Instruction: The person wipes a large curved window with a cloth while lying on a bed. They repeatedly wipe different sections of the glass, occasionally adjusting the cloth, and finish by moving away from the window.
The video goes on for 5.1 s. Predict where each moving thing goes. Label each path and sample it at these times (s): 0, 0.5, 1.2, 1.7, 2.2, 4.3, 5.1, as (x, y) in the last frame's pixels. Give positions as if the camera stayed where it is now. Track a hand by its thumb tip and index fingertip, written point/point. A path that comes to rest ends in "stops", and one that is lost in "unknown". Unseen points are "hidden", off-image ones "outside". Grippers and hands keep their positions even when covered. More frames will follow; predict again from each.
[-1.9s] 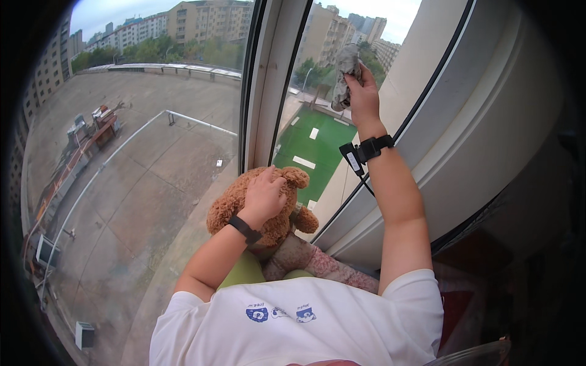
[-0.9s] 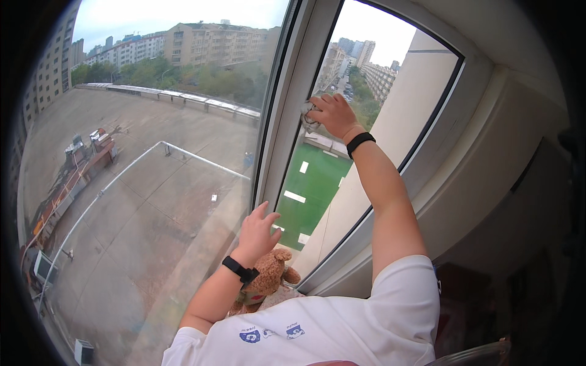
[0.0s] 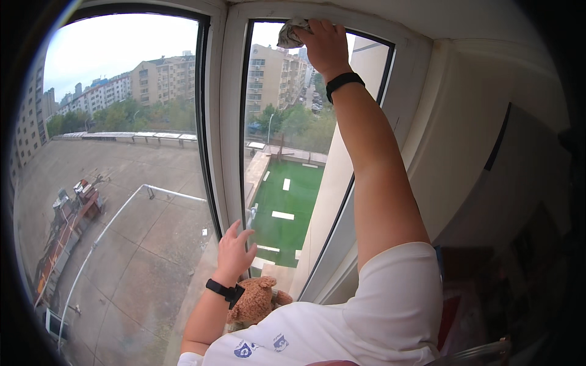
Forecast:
crumpled gray cleaning cloth: (292, 33) (357, 69) (194, 57) (84, 28) (67, 51) hidden hidden
left hand: (253, 247)/(251, 231) (281, 252)/(280, 237) (144, 291)/(129, 271) (121, 312)/(98, 297) unknown
right hand: (311, 37)/(297, 29) (368, 81)/(360, 69) (198, 61)/(203, 44) (85, 52)/(84, 32) (70, 72)/(61, 51) unknown

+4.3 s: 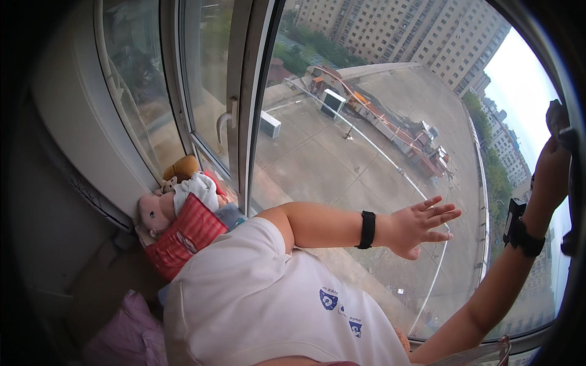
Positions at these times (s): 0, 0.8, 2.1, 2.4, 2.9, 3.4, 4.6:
crumpled gray cleaning cloth: hidden hidden (255, 136) (208, 173) (199, 209) (170, 223) (118, 306)
left hand: (419, 250)/(451, 238) (324, 164)/(327, 159) (161, 174)/(155, 171) (131, 222)/(124, 218) (143, 314)/(135, 313) (143, 330)/(135, 330) outside

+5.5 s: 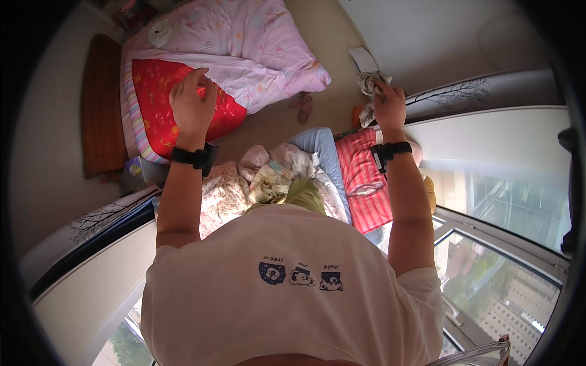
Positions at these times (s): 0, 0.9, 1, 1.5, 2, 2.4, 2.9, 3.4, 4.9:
crumpled gray cleaning cloth: (371, 90) (386, 26) (377, 9) outside outside outside outside outside (349, 45)
left hand: (209, 82)/(207, 70) (248, 5)/outside outside outside outside outside outside outside (371, 23)/(374, 23)
right hand: (379, 96)/(377, 81) (392, 33)/(389, 22) (382, 13)/(378, 2) outside outside outside outside (354, 2)/outside (344, 45)/(351, 46)

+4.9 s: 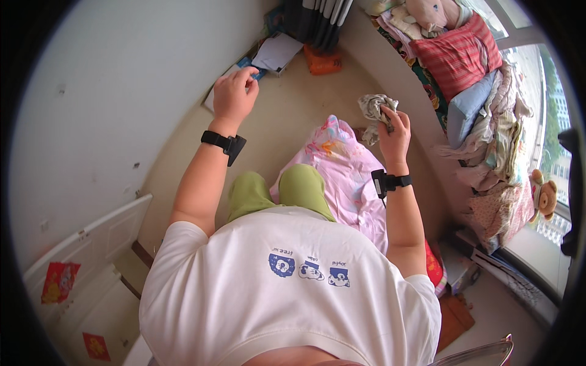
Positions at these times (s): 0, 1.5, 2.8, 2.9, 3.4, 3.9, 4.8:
crumpled gray cleaning cloth: (375, 112) (373, 120) (408, 149) (417, 142) (423, 135) (444, 121) (406, 146)
left hand: (252, 80)/(254, 72) (271, 64)/(274, 59) (409, 84)/(414, 85) (417, 83)/(421, 85) (436, 67)/(439, 69) (437, 61)/(440, 62) (432, 77)/(435, 80)
right hand: (382, 122)/(382, 106) (374, 128)/(380, 119) (401, 154)/(412, 153) (410, 147)/(420, 146) (418, 139)/(428, 138) (441, 126)/(450, 124) (401, 149)/(410, 152)

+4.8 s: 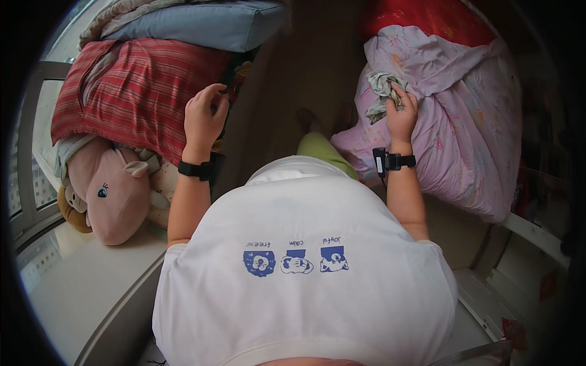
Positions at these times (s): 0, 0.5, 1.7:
crumpled gray cleaning cloth: (382, 91) (380, 90) (432, 157)
left hand: (224, 97)/(224, 88) (222, 89)/(223, 79) (364, 94)/(352, 99)
right hand: (390, 99)/(392, 84) (387, 97)/(391, 84) (433, 166)/(443, 158)

